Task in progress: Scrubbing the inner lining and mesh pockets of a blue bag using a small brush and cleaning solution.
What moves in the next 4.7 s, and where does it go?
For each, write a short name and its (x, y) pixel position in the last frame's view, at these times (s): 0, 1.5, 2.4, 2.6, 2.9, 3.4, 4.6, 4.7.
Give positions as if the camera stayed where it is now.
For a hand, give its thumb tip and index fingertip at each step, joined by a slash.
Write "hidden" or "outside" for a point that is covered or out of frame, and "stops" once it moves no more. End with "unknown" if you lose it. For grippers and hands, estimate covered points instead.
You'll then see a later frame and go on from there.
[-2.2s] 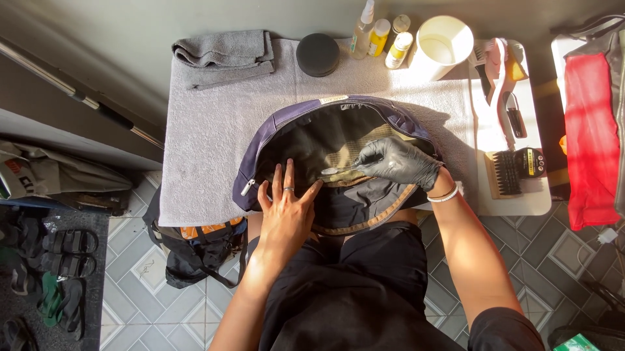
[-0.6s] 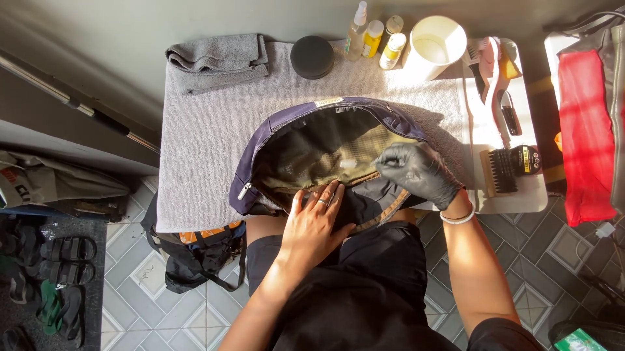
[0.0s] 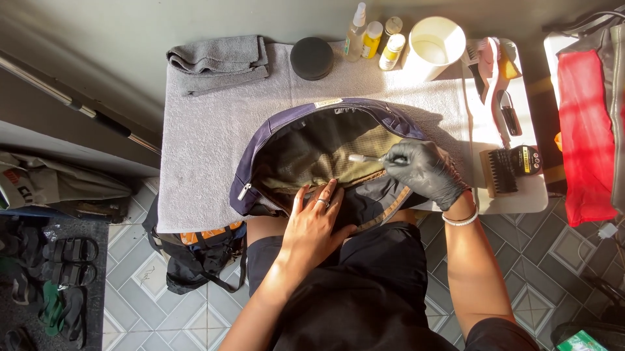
small toothbrush: (369, 159) (324, 153) (311, 163) (307, 164) (309, 153) stops
left hand: (356, 230)/(342, 192) (355, 252)/(337, 193) (321, 217)/(298, 182) (320, 218)/(298, 183) (318, 217)/(298, 183) (316, 216)/(298, 182) (328, 204)/(303, 181) (327, 200)/(300, 183)
right hand: (384, 166)/(389, 166) (336, 165)/(336, 162) (322, 174)/(324, 170) (318, 174)/(318, 171) (322, 166)/(325, 168) (321, 165)/(324, 164) (329, 166)/(328, 162) (336, 163)/(328, 161)

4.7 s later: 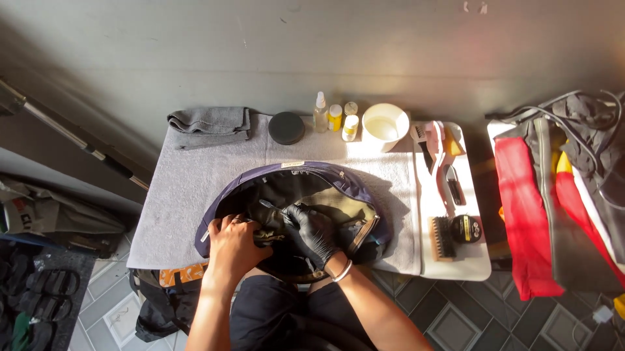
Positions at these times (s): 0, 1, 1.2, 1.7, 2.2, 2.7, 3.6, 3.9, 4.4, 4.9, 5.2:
small toothbrush: (274, 208) (276, 209) (273, 207) (274, 208) (278, 206) (276, 205) (277, 205) (272, 216) (289, 208) (290, 211) (301, 212)
left hand: (278, 250)/(258, 231) (268, 246)/(255, 235) (263, 245)/(254, 232) (266, 242)/(257, 229) (268, 242)/(259, 228) (267, 242)/(258, 227) (265, 241)/(257, 228) (264, 241)/(257, 227) (266, 235)/(255, 228) stops
right hand: (295, 217)/(289, 214) (290, 223)/(290, 213) (282, 222)/(286, 217) (285, 219)/(287, 217) (289, 217)/(291, 215) (288, 217)/(290, 213) (284, 218)/(288, 212) (280, 220)/(285, 217) (301, 219)/(301, 216) (301, 216)/(302, 217) (311, 215)/(314, 215)

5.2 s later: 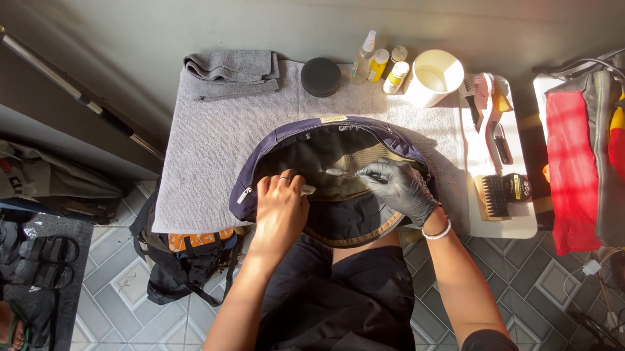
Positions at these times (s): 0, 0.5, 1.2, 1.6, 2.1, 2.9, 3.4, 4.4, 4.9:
small toothbrush: (348, 174) (352, 173) (349, 181) (355, 179) (385, 176) (446, 76) (444, 73) (384, 181) (392, 185)
left hand: (305, 200)/(302, 189) (325, 196)/(314, 171) (317, 208)/(315, 207) (324, 206)/(320, 201) (362, 227)/(346, 191) (357, 224)/(345, 190) (355, 224)/(344, 190) (370, 192)/(382, 150) (366, 200)/(375, 152)
right hand: (360, 177)/(363, 177) (363, 179)/(364, 179) (367, 182)/(371, 185) (367, 180)/(376, 175) (396, 194)/(398, 193) (460, 81)/(456, 78) (459, 74)/(461, 81) (392, 207)/(393, 195) (397, 214)/(396, 204)

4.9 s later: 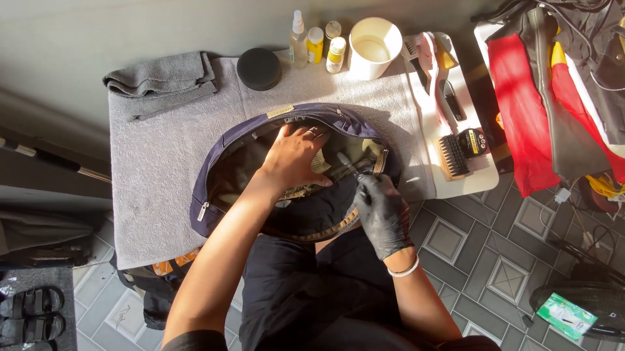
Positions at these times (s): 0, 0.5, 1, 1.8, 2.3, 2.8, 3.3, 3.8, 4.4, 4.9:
small toothbrush: (351, 167) (348, 167) (361, 162) (350, 158) (356, 149) (354, 148) (336, 144) (332, 135) hidden hidden
left hand: (329, 187)/(328, 137) (321, 185)/(322, 139) (311, 160)/(317, 136) (329, 189)/(322, 120) (331, 187)/(317, 120) (329, 186)/(310, 128) (329, 187)/(310, 131) (332, 189)/(310, 130) (331, 187)/(309, 130) (317, 180)/(296, 135)
right hand: (361, 195)/(358, 185) (361, 192)/(356, 183) (375, 187)/(372, 178) (361, 180)/(357, 176) (364, 171)/(361, 163) (357, 162)/(357, 152) (342, 162)/(339, 150) (340, 152)/(335, 143) (335, 148)/(329, 132) (321, 145)/(317, 133)

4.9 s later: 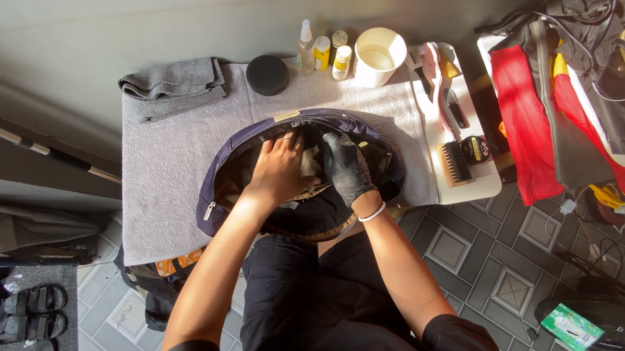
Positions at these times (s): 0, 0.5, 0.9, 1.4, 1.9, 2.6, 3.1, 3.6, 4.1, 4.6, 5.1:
small toothbrush: hidden hidden (307, 148) (323, 134) (302, 161) (304, 180) (238, 186) (257, 194) (255, 198) (257, 192) (277, 194)
left hand: (321, 182)/(302, 137) (231, 169)/(243, 146) (247, 177)/(236, 159) (250, 181)/(240, 149) (237, 196)/(237, 149) (212, 189)/(233, 161) (208, 197)/(200, 180) (199, 192)/(194, 174) (204, 193)/(200, 175) (210, 196)/(202, 178) (209, 199)/(204, 179)
right hand: (326, 148)/(322, 137) (288, 163)/(285, 147) (317, 167)/(311, 156) (324, 150)/(323, 140) (326, 174)/(315, 165) (323, 191)/(314, 180) (254, 181)/(243, 182) (274, 193)/(259, 192) (274, 196)/(260, 192) (280, 190)/(264, 182) (295, 192)/(277, 186)

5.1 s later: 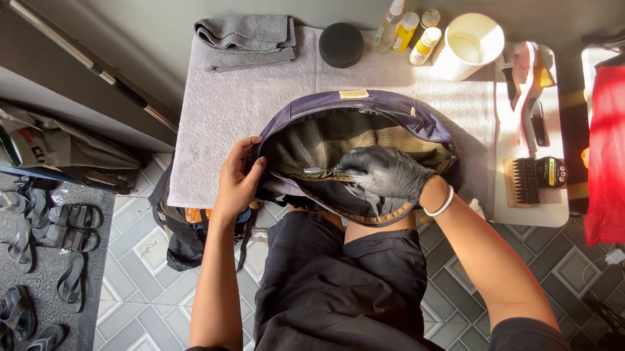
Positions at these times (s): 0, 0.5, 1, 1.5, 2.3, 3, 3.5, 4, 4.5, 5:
small toothbrush: (326, 172) (293, 168) (334, 162) (481, 40) (482, 60) (312, 148) (283, 161) (282, 149) (285, 165) (290, 142)
left hand: (260, 161)/(259, 140) (258, 160)/(258, 140) (264, 157)/(259, 136) (270, 158)/(265, 144) (269, 170)/(264, 141) (281, 170)/(249, 178) (260, 180)/(250, 161) (263, 178)/(250, 157) (264, 179)/(248, 157) (265, 181)/(248, 152)
right hand: (345, 174)/(329, 163) (316, 169)/(297, 163) (364, 160)/(344, 158) (493, 39)/(498, 41) (501, 60)/(493, 82) (338, 157)/(330, 149) (306, 162)/(291, 150) (299, 156)/(283, 150) (301, 172)/(283, 162) (313, 159)/(298, 136)

